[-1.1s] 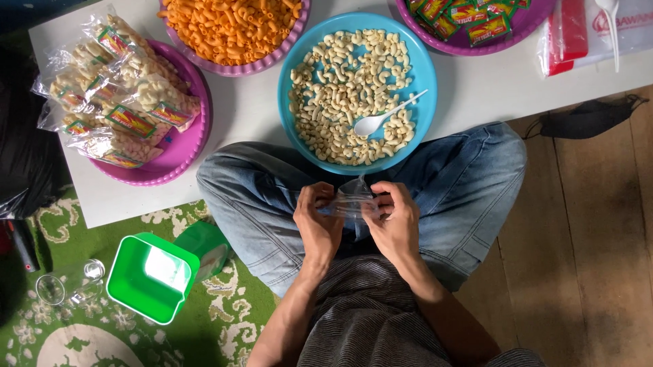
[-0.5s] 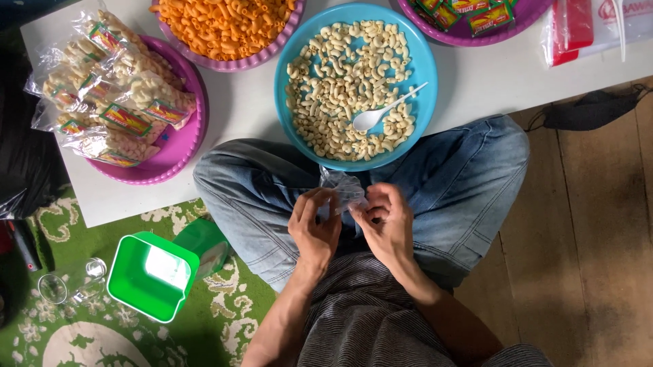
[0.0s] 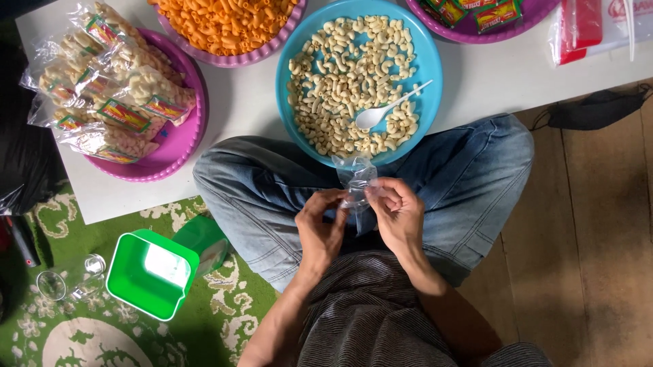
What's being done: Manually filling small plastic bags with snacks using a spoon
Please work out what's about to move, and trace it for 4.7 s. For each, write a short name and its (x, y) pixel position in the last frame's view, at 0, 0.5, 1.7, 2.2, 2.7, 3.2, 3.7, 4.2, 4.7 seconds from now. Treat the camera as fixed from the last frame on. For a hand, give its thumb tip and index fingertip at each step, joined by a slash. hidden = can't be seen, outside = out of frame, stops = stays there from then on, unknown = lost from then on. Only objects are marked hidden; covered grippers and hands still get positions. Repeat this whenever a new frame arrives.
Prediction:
small clear plastic bag: (356, 181) (344, 182) (352, 175) (380, 133) (364, 127) (364, 132) (387, 134) (362, 139) (383, 141)
left hand: (350, 200)/(347, 195) (325, 184)/(326, 178) (356, 189)/(335, 170) (373, 135)/(372, 134) (372, 148)/(362, 141) (350, 124)/(351, 121) (367, 136)/(372, 129) (350, 124)/(354, 122) (372, 144)/(369, 133)
right hand: (366, 192)/(371, 182) (355, 202)/(361, 194) (370, 181)/(369, 177) (375, 149)/(393, 137) (379, 131)/(377, 131) (370, 149)/(369, 147) (402, 144)/(406, 139) (368, 154)/(366, 152) (377, 149)/(391, 145)

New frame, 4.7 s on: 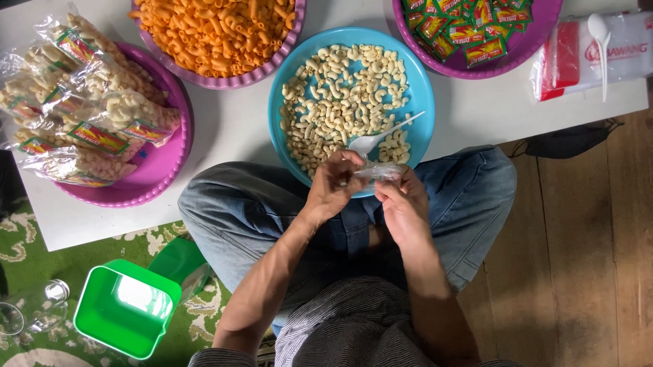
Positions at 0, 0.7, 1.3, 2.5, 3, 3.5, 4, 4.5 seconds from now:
small clear plastic bag: (380, 172) (368, 161) (362, 167) (358, 144) (308, 103) (316, 109) stops
left hand: (369, 176)/(366, 164) (357, 161)/(354, 158) (348, 159)/(349, 154) (345, 136)/(346, 135) (295, 105)/(297, 111) (305, 111)/(305, 117) stops
right hand: (374, 180)/(388, 177) (386, 171)/(391, 170) (375, 176)/(382, 171) (383, 138)/(378, 129) (411, 122)/(407, 112) (412, 122)/(408, 115) (406, 143)/(406, 134) (387, 139)/(392, 131)

